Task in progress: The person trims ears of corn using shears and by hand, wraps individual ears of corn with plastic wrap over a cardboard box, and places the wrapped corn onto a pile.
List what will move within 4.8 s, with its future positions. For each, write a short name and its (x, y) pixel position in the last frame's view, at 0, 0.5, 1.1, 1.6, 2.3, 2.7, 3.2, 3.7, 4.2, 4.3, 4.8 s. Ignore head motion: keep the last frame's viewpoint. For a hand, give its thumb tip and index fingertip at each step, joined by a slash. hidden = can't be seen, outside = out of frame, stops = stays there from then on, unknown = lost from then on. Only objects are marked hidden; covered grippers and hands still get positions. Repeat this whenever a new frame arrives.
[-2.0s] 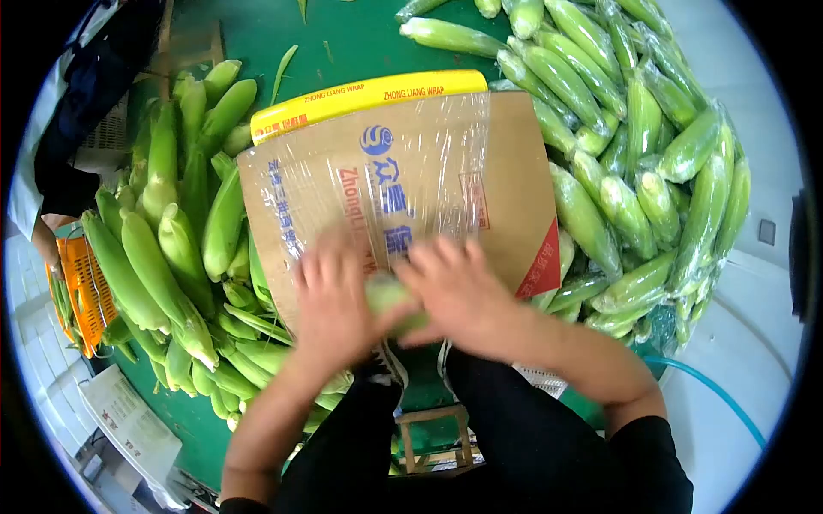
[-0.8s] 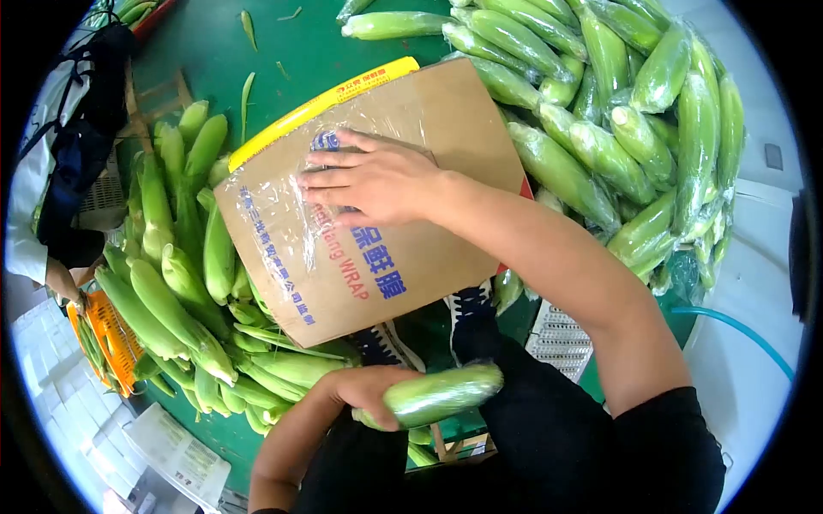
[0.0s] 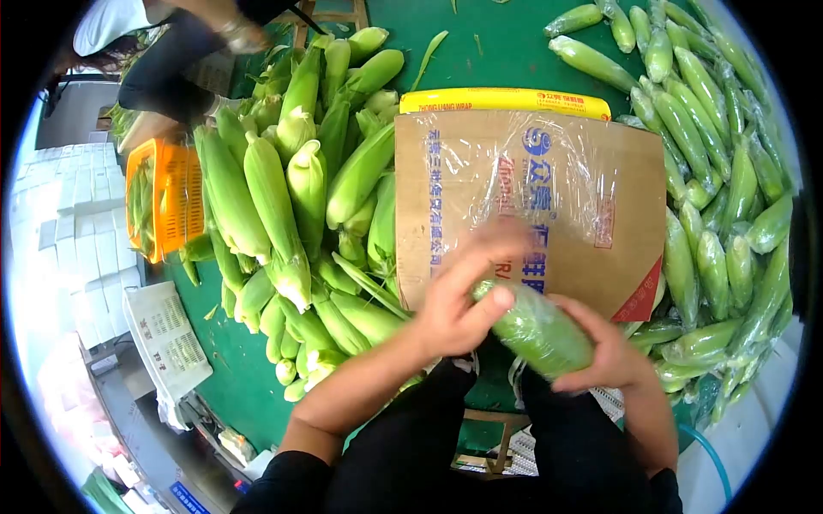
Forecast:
ear of corn in green husk: (534, 329) (659, 362) hidden hidden hidden hidden hidden hidden hidden hidden hidden
ear of corn in green husk: (276, 216) (270, 178) (544, 182) (518, 173) (528, 180) (520, 216) (503, 306) (533, 141) (535, 252) (518, 323) (517, 294)
left hand: (493, 280)/(488, 253) (287, 227)/(242, 175) (508, 195)/(537, 150) (440, 219)/(447, 196) (397, 224)/(402, 223) (524, 170)/(517, 156) (552, 338)/(524, 259) (561, 180)/(559, 110) (525, 283)/(543, 240) (497, 352)/(528, 318) (527, 372)/(503, 238)
right hand: (563, 392)/(553, 301) (640, 282)/(657, 293) (603, 207)/(606, 206) (546, 206)/(536, 155) (559, 221)/(551, 167) (538, 246)/(543, 181) (537, 298)/(534, 273) (613, 118)/(628, 94) (512, 194)/(490, 164) (510, 202)/(489, 170) (556, 374)/(533, 270)

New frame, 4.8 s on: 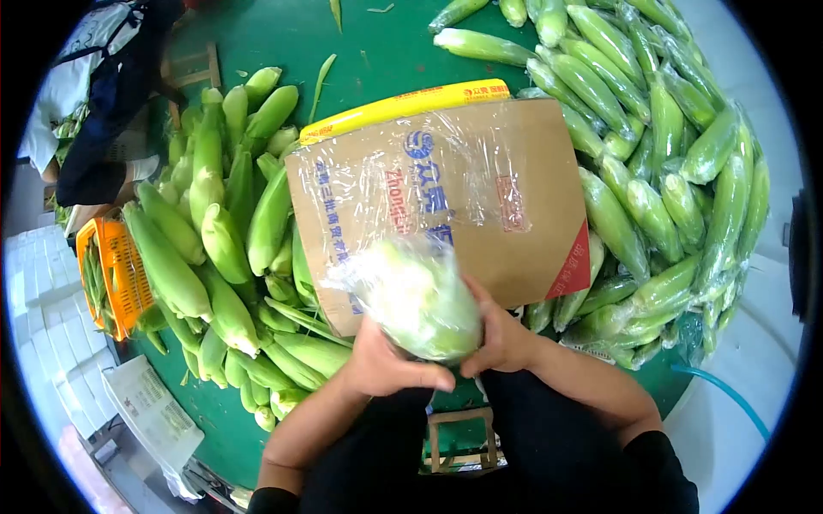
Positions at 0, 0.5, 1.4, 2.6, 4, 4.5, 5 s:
ear of corn in green husk: (418, 302) (426, 339) hidden hidden hidden hidden hidden
ear of corn in green husk: hidden hidden (268, 225) (427, 173) (422, 147) (412, 263) (453, 419)
left hand: (432, 378)/(390, 252) (380, 290)/(391, 306) (295, 255)/(236, 215) (315, 252)/(315, 246) (421, 148)/(395, 107) (424, 286)/(430, 229) (427, 445)/(479, 408)
right hand: (471, 373)/(435, 273) (478, 391)/(448, 305) (512, 202)/(542, 198) (467, 200)/(453, 144) (439, 171)/(438, 105) (432, 224)/(413, 171) (408, 252)/(384, 208)

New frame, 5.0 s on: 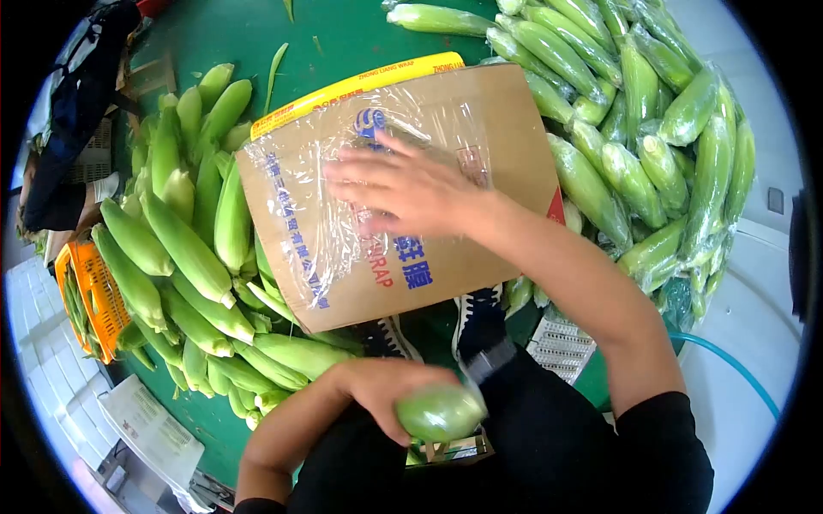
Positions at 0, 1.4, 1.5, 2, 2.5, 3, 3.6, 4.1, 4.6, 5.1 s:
ear of corn in green husk: (435, 411) (587, 346) (587, 346) hidden hidden hidden hidden hidden hidden hidden
ear of corn in green husk: (186, 248) (191, 250) (190, 224) (384, 186) (350, 174) (389, 232) (397, 281) (403, 172) (386, 213) (407, 284)
left hand: (408, 442)/(459, 398) (201, 265)/(179, 261) (213, 268)/(175, 248) (344, 225)/(348, 166) (303, 247)/(302, 226) (336, 205)/(325, 207) (412, 301)/(363, 266) (392, 189)/(379, 120) (362, 222)/(380, 161) (388, 322)/(386, 279)
right hand: (364, 239)/(334, 194) (566, 266)/(570, 248) (506, 208)/(534, 208) (467, 188)/(464, 183) (395, 198)/(372, 136) (429, 249)/(395, 183) (429, 292)/(411, 247) (448, 70)/(471, 37) (356, 125)/(332, 97) (355, 197)/(319, 162)

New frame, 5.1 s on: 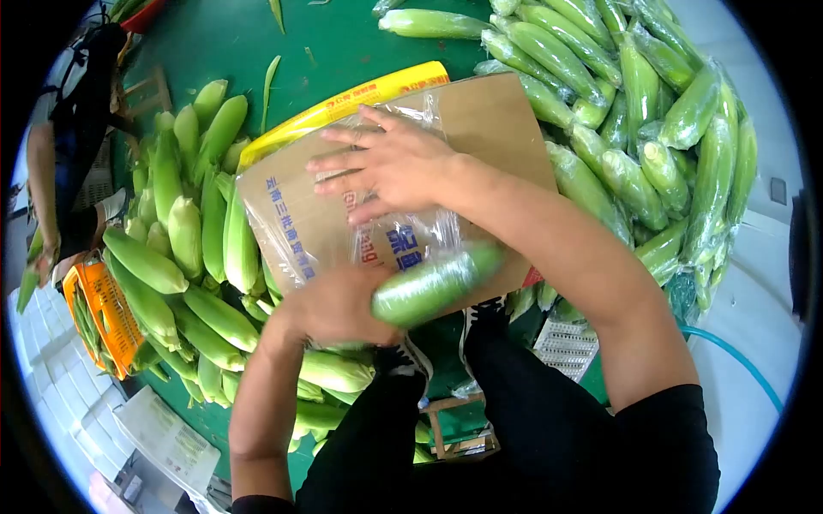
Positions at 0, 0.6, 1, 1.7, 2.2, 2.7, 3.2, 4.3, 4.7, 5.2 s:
ear of corn in green husk: (411, 296) (373, 291) (447, 308) (522, 320) stops
ear of corn in green husk: hidden hidden hidden (175, 272) (332, 202) (311, 209) (342, 250) (352, 246) (359, 171) (403, 275)
left hand: (394, 341)/(390, 298) (357, 416)/(335, 287) (314, 344)/(311, 309) (236, 315)/(189, 273) (327, 227)/(332, 169) (300, 263)/(289, 248) (288, 250)/(287, 247) (309, 187)/(265, 163) (352, 199)/(345, 148) (386, 314)/(378, 269)
right hand: (356, 220)/(318, 187) (417, 406)/(384, 303) (449, 399)/(412, 302) (425, 188)/(457, 179) (377, 210)/(381, 195) (360, 223)/(306, 190) (403, 266)/(338, 224) (340, 216)/(351, 136) (361, 86)/(352, 67) (344, 209)/(311, 189)

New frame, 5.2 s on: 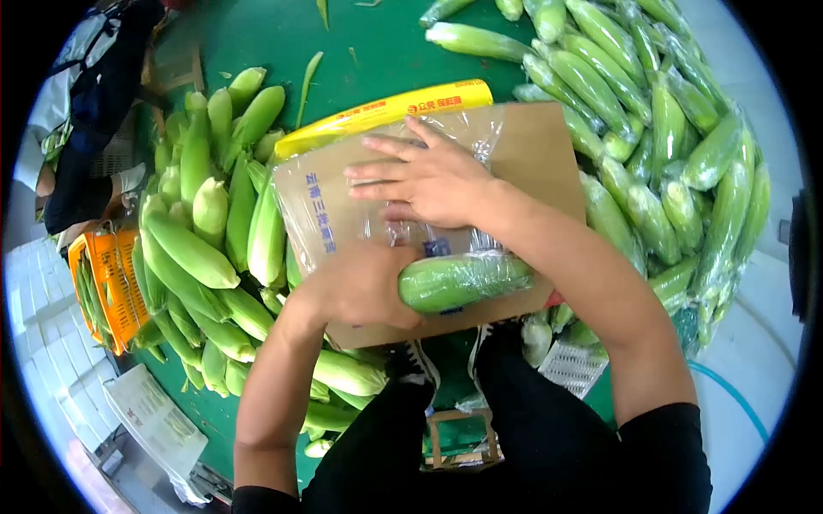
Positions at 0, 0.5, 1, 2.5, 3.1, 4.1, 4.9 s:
ear of corn in green husk: (440, 285) (330, 317) (389, 365) hidden hidden hidden hidden
ear of corn in green husk: (190, 251) (190, 251) (190, 251) (383, 198) (403, 238) (400, 168) (412, 272)
left hand: (420, 321)/(415, 277) (372, 398)/(392, 307) (333, 346)/(333, 308) (316, 252)/(311, 229) (382, 221)/(358, 201) (409, 187)/(388, 129) (399, 323)/(405, 268)
right hand: (386, 215)/(354, 191) (456, 394)/(415, 287) (456, 418)/(417, 331) (416, 216)/(391, 162) (417, 263)/(394, 209) (484, 108)/(507, 82) (387, 221)/(356, 191)

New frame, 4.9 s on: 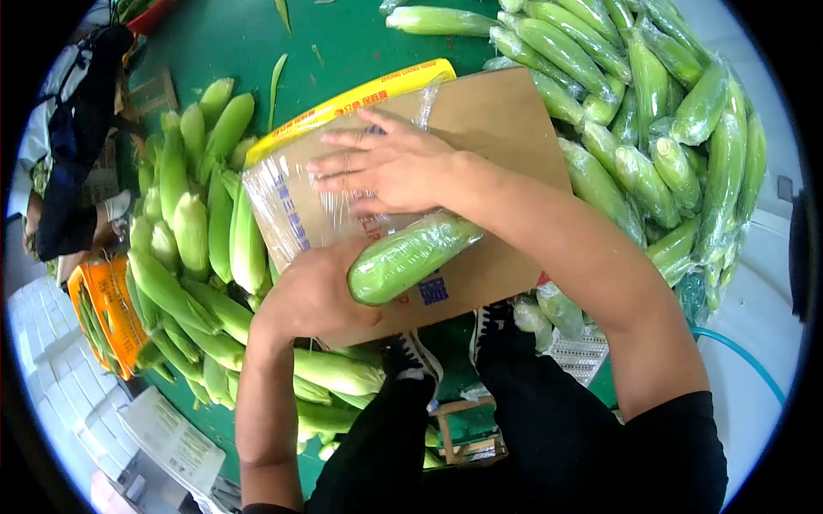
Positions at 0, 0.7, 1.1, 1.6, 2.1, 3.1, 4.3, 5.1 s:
ear of corn in green husk: (399, 263) (352, 379) (362, 385) hidden hidden hidden hidden hidden
ear of corn in green husk: (174, 293) (174, 293) (174, 293) (160, 290) (351, 181) (361, 245) (341, 150) (349, 227)
left hand: (377, 317)/(379, 259) (378, 451)/(360, 356) (319, 349)/(331, 324) (202, 312)/(175, 301) (309, 218)/(310, 159) (319, 233)/(319, 224) (376, 175)/(350, 108) (361, 251)/(356, 191)
right hand: (357, 213)/(321, 187) (416, 393)/(381, 341) (459, 399)/(419, 317) (507, 214)/(521, 200) (457, 157)/(461, 164) (430, 259)/(367, 216) (472, 65)/(491, 51) (427, 109)/(428, 86)

